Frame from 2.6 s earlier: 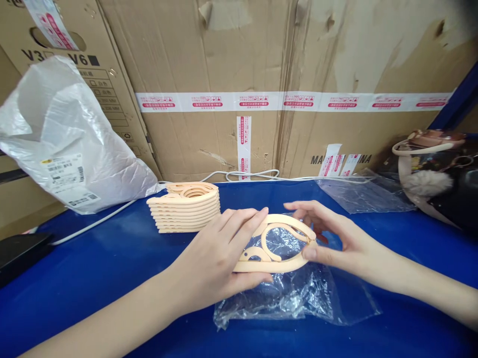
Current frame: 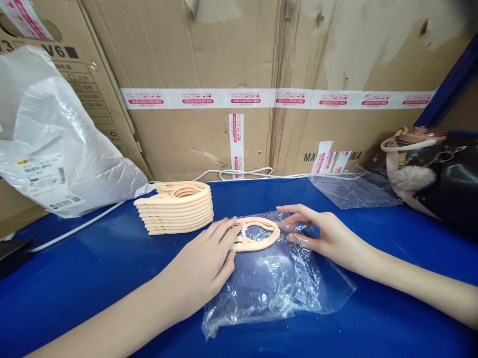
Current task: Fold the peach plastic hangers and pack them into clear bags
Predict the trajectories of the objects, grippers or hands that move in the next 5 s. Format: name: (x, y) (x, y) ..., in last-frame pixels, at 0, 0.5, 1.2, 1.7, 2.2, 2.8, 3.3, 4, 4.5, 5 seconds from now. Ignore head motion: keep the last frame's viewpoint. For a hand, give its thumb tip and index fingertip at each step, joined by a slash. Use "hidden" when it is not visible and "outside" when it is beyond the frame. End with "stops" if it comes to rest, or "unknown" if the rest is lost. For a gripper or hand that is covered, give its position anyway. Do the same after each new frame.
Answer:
peach folding plastic hanger: (250, 234) (250, 235) (249, 233) (248, 230) (244, 231) (244, 231) (244, 231) (238, 226) (242, 225) (247, 227)
peach folding plastic hanger: (176, 193) (176, 193) (176, 193) (176, 193) (176, 193) (178, 193) (243, 227) (263, 293) (269, 297) (266, 253)
clear plastic bag: (273, 273) (272, 279) (271, 270) (273, 267) (267, 265) stops
left hand: (235, 251)/(245, 228) (239, 253)/(252, 230) (243, 250)/(248, 226) (252, 315)/(255, 228) (193, 208)/(195, 166) (173, 206)/(179, 178) (243, 261)/(240, 199) (264, 351)/(267, 270) (271, 354)/(268, 272) (270, 290)/(254, 210)
right hand: (290, 237)/(276, 211) (289, 235)/(276, 208) (293, 238)/(278, 209) (345, 308)/(292, 218) (330, 295)/(288, 211) (324, 294)/(280, 224) (312, 214)/(293, 203) (244, 222)/(232, 215) (251, 214)/(240, 206) (282, 292)/(254, 218)

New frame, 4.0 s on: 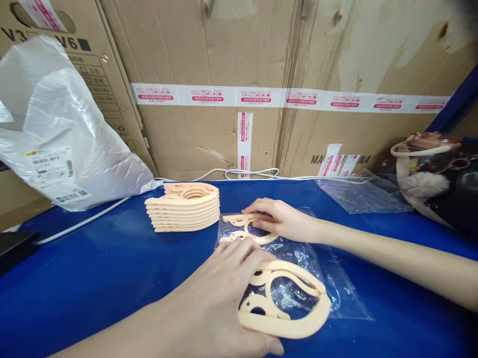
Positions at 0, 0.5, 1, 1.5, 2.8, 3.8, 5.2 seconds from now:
peach folding plastic hanger: (247, 227) (254, 227) (262, 229) stops
peach folding plastic hanger: (278, 298) (285, 303) (287, 258) (366, 237) (310, 265) (267, 274) (263, 281)
left hand: outside/(281, 274) outside/(281, 276) (288, 296)/(269, 211) (235, 296)/(243, 225) (250, 319)/(249, 237) (256, 306)/(258, 244) (242, 254)/(245, 251)
right hand: (254, 223)/(242, 215) (262, 216)/(251, 207) (303, 300)/(272, 220) (371, 254)/(346, 207) (329, 292)/(298, 234) (307, 278)/(285, 232) (315, 287)/(290, 249)

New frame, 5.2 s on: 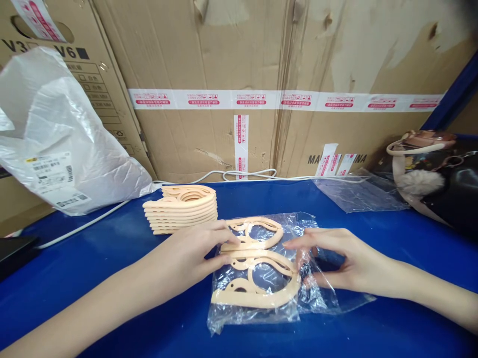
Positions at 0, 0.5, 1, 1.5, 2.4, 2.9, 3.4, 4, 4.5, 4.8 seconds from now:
peach folding plastic hanger: (183, 196) (183, 196) (183, 196) (183, 196) (183, 196) (183, 196) (181, 196) (227, 208) (275, 249) (277, 248)
left hand: (236, 254)/(240, 250) (248, 239)/(243, 205) (255, 230)/(248, 204) (249, 227)/(248, 213) (249, 252)/(247, 227) (198, 192)/(193, 138) (180, 204)/(190, 168) (229, 228)/(234, 184) (273, 293)/(270, 209) (272, 283)/(273, 212)
right hand: (307, 284)/(283, 248) (302, 222)/(283, 214) (280, 241)/(263, 213) (269, 230)/(252, 212) (318, 234)/(298, 220) (323, 251)/(331, 257) (336, 288)/(337, 269) (310, 226)/(303, 225) (295, 240)/(286, 254) (298, 237)/(290, 256)

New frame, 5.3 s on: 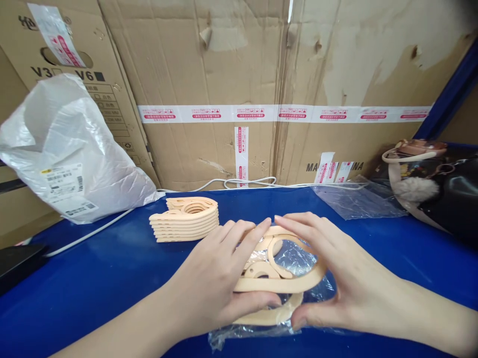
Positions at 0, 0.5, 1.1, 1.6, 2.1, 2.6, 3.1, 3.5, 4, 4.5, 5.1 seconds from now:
peach folding plastic hanger: (275, 260) (327, 212) (297, 239) (276, 242) (264, 241) (259, 241) (258, 241) (258, 240) (261, 246) (260, 246) (257, 239)
clear plastic bag: (284, 290) (281, 281) (278, 282) (276, 280) (276, 280) (287, 277) (286, 275) (287, 275) (292, 278) (291, 280) (284, 274)
left hand: (282, 307)/(273, 227) (234, 245)/(243, 239) (219, 244)/(216, 258) (210, 256)/(203, 274) (208, 252)/(205, 257) (226, 251)/(219, 259) (233, 256)/(227, 260) (235, 255)/(227, 267) (224, 240)/(235, 238) (210, 236)/(238, 225) (223, 241)/(234, 231)
right hand: (291, 320)/(276, 222) (329, 230)/(310, 187) (306, 257)/(292, 220) (305, 253)/(287, 215) (288, 251)/(279, 218) (287, 245)/(278, 218) (286, 245)/(277, 219) (286, 246)/(278, 218) (288, 250)/(279, 221) (288, 253)/(278, 218) (284, 248)/(277, 217)

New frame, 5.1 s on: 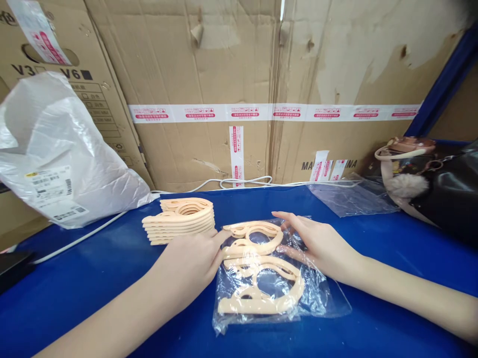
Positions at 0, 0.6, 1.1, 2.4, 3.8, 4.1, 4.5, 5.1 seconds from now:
peach folding plastic hanger: (180, 210) (181, 211) (182, 212) (259, 244) (289, 244) (343, 227) (312, 255) (296, 269)
left hand: (218, 242)/(230, 232) (212, 218)/(217, 212) (183, 222)/(188, 194) (258, 277)/(257, 215) (263, 309)/(258, 218) (248, 319)/(254, 239) (252, 313)/(255, 241) (221, 313)/(249, 248)
right hand: (279, 248)/(273, 217) (281, 248)/(272, 217) (337, 285)/(290, 220) (295, 236)/(279, 208) (309, 269)/(285, 206) (355, 235)/(320, 197) (341, 281)/(293, 229) (333, 289)/(283, 228)

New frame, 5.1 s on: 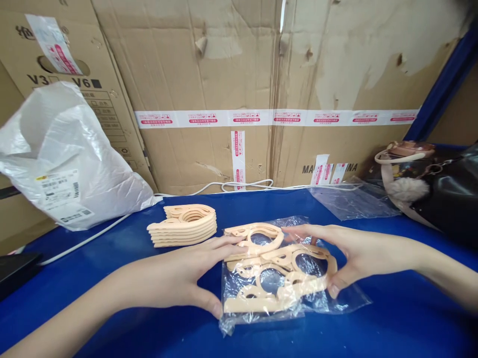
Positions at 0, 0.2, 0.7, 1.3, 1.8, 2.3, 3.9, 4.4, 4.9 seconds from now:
peach folding plastic hanger: (297, 271) (293, 274) (275, 280) (264, 284) (261, 285) (258, 282) hidden (261, 281) (261, 281)
peach folding plastic hanger: (184, 217) (184, 217) (184, 217) (184, 217) (184, 217) (184, 217) (274, 260) (342, 227) (304, 246)
left hand: (224, 315)/(251, 251) (216, 298)/(249, 247) (212, 312)/(209, 316) (219, 311)/(215, 313) (212, 282)/(209, 288) (219, 274)/(214, 277) (269, 293)/(273, 226) (262, 282)/(249, 222) (263, 289)/(258, 228)
right hand: (333, 292)/(285, 231) (340, 292)/(287, 233) (319, 296)/(279, 237) (305, 291)/(273, 242) (303, 287)/(275, 247) (299, 286)/(271, 241) (294, 300)/(273, 233) (353, 234)/(327, 205) (323, 265)/(305, 229)

